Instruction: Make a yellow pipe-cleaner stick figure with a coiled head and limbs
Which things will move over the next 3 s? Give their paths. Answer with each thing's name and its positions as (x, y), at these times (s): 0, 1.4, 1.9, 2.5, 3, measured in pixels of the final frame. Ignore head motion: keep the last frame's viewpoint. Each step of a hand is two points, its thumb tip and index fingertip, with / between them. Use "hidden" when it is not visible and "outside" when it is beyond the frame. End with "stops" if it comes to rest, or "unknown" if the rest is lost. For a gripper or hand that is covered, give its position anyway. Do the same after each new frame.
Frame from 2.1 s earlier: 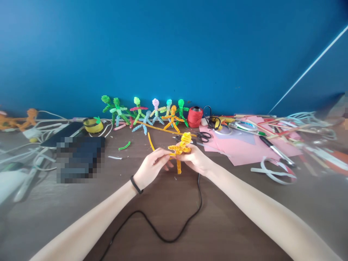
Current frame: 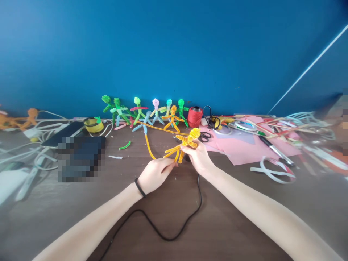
yellow pipe-cleaner stick figure: (185, 144) (179, 148) (181, 152) (184, 149) (185, 146)
left hand: (173, 164)/(176, 169) (172, 158)/(171, 159) (170, 159)/(169, 162) (170, 159)/(168, 157) (172, 163)/(174, 167)
right hand: (181, 147)/(185, 143) (175, 156)/(177, 150) (175, 156)/(176, 158) (178, 153)/(179, 155) (180, 149)/(181, 150)

